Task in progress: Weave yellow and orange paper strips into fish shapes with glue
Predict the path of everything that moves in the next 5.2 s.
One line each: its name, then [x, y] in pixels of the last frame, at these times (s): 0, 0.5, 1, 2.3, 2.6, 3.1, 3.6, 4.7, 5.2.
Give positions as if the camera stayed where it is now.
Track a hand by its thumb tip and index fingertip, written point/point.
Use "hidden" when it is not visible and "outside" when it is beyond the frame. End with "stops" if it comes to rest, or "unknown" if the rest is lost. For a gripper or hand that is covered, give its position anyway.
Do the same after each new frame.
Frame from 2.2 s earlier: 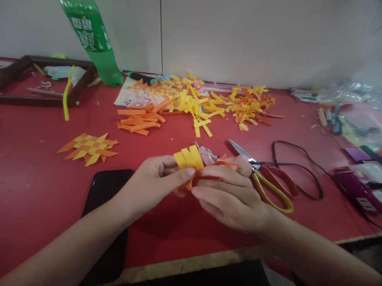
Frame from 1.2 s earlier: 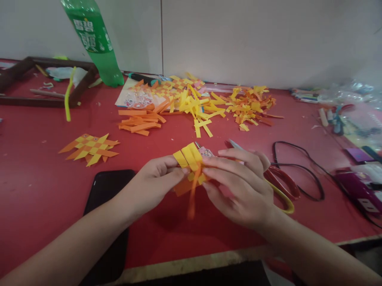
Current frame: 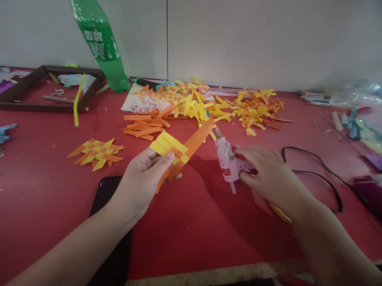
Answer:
yellow and orange paper strip weaving: [175, 157] [180, 160] [184, 161] [185, 162] [185, 162] [181, 160] [182, 165] [198, 187] [195, 182]
pink hot glue gun: [228, 160] [241, 184] [238, 184] [242, 184] [243, 180] [232, 158] [216, 179] [211, 172] [211, 172]
left hand: [178, 150]/[177, 156] [182, 159]/[180, 164] [187, 163]/[184, 166] [185, 166]/[183, 174] [186, 165]/[185, 168] [179, 157]/[176, 161] [188, 160]/[185, 159] [207, 194]/[208, 181] [203, 185]/[202, 183]
right hand: [243, 166]/[233, 153] [232, 182]/[229, 174] [230, 182]/[232, 182] [237, 181]/[238, 185] [237, 178]/[239, 181] [245, 167]/[237, 151] [238, 182]/[226, 175] [214, 187]/[216, 192] [226, 179]/[227, 177]

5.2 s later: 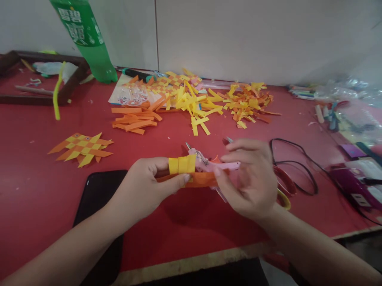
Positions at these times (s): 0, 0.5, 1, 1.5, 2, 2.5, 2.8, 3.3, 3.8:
yellow and orange paper strip weaving: [187, 174] [192, 180] [194, 202] [188, 190] [189, 176] [190, 173] [193, 181] [202, 196] [194, 185]
left hand: [194, 176]/[193, 175] [195, 181]/[200, 178] [193, 166]/[195, 172] [196, 182]/[190, 178] [195, 173]/[182, 145] [194, 174]/[184, 147] [194, 179]/[189, 150] [186, 187]/[214, 174] [194, 182]/[198, 167]
right hand: [216, 169]/[217, 167] [206, 176]/[202, 177] unknown

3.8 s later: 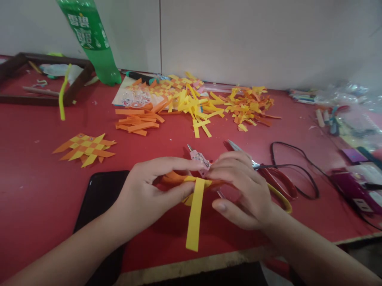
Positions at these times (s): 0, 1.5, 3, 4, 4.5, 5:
yellow and orange paper strip weaving: [196, 187] [192, 194] [198, 189] [192, 179] [172, 153] [167, 147]
pink hot glue gun: [202, 163] [202, 163] [202, 163] [202, 163] [212, 176] [229, 150]
left hand: [197, 184]/[200, 169] [194, 167]/[192, 155] [200, 180]/[195, 173] [194, 170]/[187, 152] [170, 146]/[169, 146] [165, 145]/[163, 143]
right hand: [211, 202]/[207, 180] [202, 193]/[204, 191] [211, 184]/[211, 187] [252, 227]/[209, 187] [226, 174]/[210, 165] [232, 157]/[225, 148]

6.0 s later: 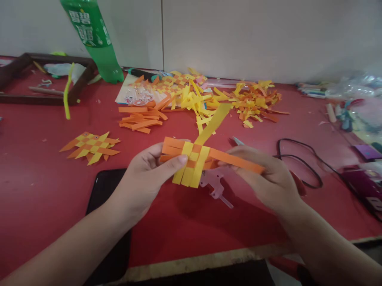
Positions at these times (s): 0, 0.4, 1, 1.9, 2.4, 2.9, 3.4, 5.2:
yellow and orange paper strip weaving: [194, 157] [200, 159] [202, 169] [202, 177] [202, 177] [205, 179] [205, 168] [187, 155]
left hand: [188, 155]/[189, 150] [197, 164]/[185, 152] [206, 179]/[200, 162] [204, 172]/[194, 173] [201, 170]/[193, 174] [207, 177]/[197, 188] [204, 173]/[192, 169] [186, 152]/[184, 160]
right hand: [230, 166]/[217, 165] [230, 175]/[229, 201] [213, 176]/[215, 187] [207, 187]/[213, 194] [207, 187]/[211, 193] [208, 188]/[218, 192] [217, 174]/[222, 180] unknown

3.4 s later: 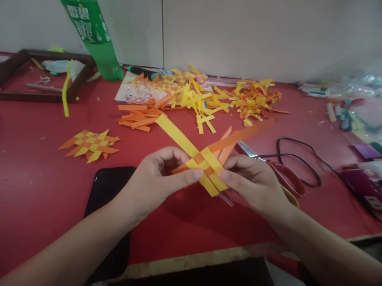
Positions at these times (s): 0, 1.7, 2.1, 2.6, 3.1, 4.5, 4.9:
yellow and orange paper strip weaving: [205, 166] [187, 153] [188, 154] [188, 154] [188, 154] [182, 148] [179, 145]
pink hot glue gun: [218, 188] hidden [251, 170] [254, 172] [256, 171] [253, 171] [240, 154]
left hand: [204, 172]/[191, 167] [186, 150]/[184, 159] [188, 152]/[188, 160] [187, 152]/[188, 158] [185, 152]/[186, 160] [176, 147]/[180, 154] [172, 143]/[172, 150]

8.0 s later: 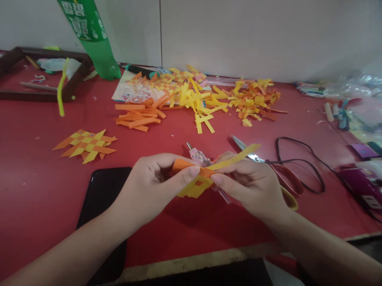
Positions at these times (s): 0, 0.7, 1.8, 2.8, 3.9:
yellow and orange paper strip weaving: [198, 179] [201, 186] [203, 187] [202, 189] [181, 147]
pink hot glue gun: [202, 160] [202, 160] [202, 160] [202, 160] [253, 167]
left hand: [201, 172]/[202, 172] [205, 181]/[205, 178] [207, 180]/[206, 182] [206, 181]/[206, 183] [173, 143]/[173, 141]
right hand: [212, 177]/[209, 179] [212, 180]/[210, 183] [212, 182]/[216, 186] [213, 181]/[215, 187] [236, 170]/[233, 156]

